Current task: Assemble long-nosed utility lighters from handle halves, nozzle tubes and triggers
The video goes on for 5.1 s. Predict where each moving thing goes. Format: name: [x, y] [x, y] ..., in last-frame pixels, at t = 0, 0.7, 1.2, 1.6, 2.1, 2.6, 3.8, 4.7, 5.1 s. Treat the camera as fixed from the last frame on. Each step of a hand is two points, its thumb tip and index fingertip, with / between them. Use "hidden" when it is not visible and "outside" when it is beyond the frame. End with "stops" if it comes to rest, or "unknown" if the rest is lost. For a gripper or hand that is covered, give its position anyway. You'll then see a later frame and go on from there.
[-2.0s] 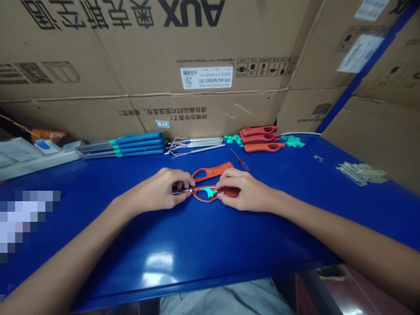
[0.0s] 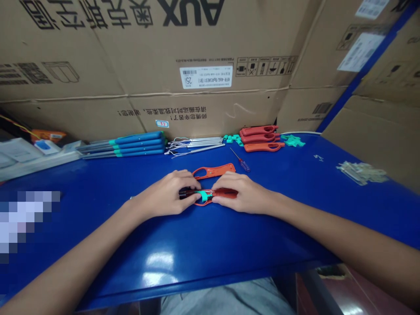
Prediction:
silver nozzle tube: [157, 196] [160, 193] [158, 194] hidden hidden hidden [139, 199] [145, 198] [145, 199]
clear plastic fuel tank: hidden [352, 171] [315, 173] [238, 172] [233, 170] [239, 174] [231, 178] [227, 193] [226, 193]
left hand: [200, 194]/[202, 195] [202, 192]/[203, 196] [202, 192]/[203, 195] [198, 194]/[201, 197] [197, 194]/[200, 197] [197, 194]/[200, 197] [207, 200]/[207, 193] [214, 202]/[210, 197] [214, 203]/[210, 197]
right hand: [214, 200]/[213, 197] [351, 174]/[350, 172] [319, 175]/[307, 166] [235, 169]/[235, 161] [225, 166]/[230, 172] [224, 174]/[239, 181] [227, 182]/[226, 179] [221, 196]/[216, 195] [221, 197]/[216, 195]

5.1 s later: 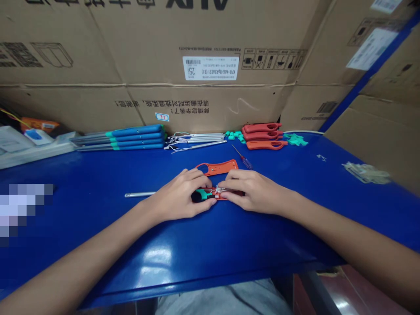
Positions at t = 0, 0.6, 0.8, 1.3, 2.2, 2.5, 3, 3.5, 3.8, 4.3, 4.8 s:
left hand: [215, 200]/[211, 194] [214, 200]/[211, 194] [214, 200]/[210, 195] [214, 201]/[209, 195] [211, 193]/[210, 197] stops

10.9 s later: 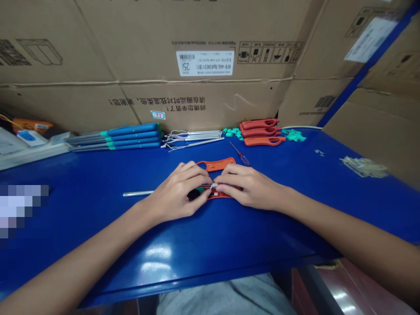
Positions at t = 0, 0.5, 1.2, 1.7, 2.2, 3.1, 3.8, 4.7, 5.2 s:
left hand: [210, 190]/[213, 188] [210, 191]/[211, 190] [210, 190]/[213, 194] [207, 186]/[209, 189] [210, 188]/[210, 192] [207, 199]/[211, 193] [208, 198]/[215, 191] [208, 198]/[216, 192] [207, 192]/[215, 186]
right hand: [219, 189]/[214, 189] [219, 192]/[214, 189] [217, 194]/[213, 192] [223, 187]/[213, 188] [222, 188]/[213, 189] [223, 191]/[214, 192] [223, 190]/[217, 193] [229, 187]/[231, 189] [231, 190]/[229, 188]

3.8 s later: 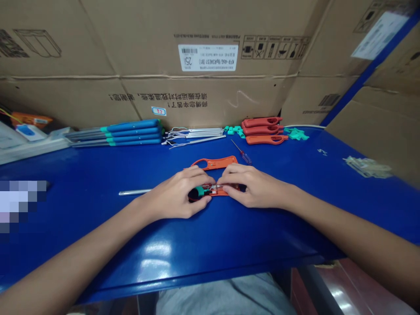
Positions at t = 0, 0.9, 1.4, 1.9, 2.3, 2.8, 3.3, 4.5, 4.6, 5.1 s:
orange handle half with green trigger: [214, 192] [215, 192] [214, 186] stops
silver nozzle tube: [136, 192] [137, 192] [139, 184] [137, 188] [136, 187] [136, 189] [136, 184] stops
left hand: [209, 196]/[216, 189] [209, 196]/[218, 190] [209, 190]/[217, 184] [208, 190]/[216, 182] [209, 191]/[215, 181] [209, 191]/[215, 181] [211, 184]/[208, 179] [211, 185]/[210, 179] stops
right hand: [225, 188]/[218, 191] [231, 186]/[232, 188] [233, 188]/[230, 186] [234, 182]/[229, 185] stops

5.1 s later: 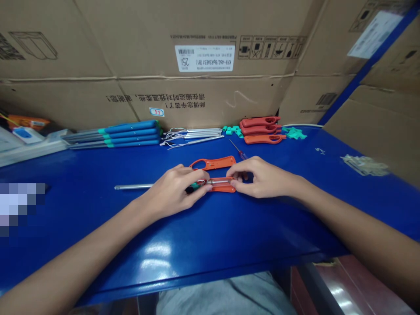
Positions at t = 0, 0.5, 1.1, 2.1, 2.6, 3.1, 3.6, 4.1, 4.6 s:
silver nozzle tube: [134, 186] [135, 190] [134, 193] [132, 184] [133, 185] [132, 183] [128, 196] [128, 197] hidden
left hand: [210, 186]/[209, 183] [206, 188]/[210, 183] [207, 185]/[211, 182] [202, 185]/[208, 181] [206, 183]/[209, 186] [207, 189]/[208, 184] [206, 196]/[209, 184] [205, 195]/[209, 190] [191, 193]/[193, 189]

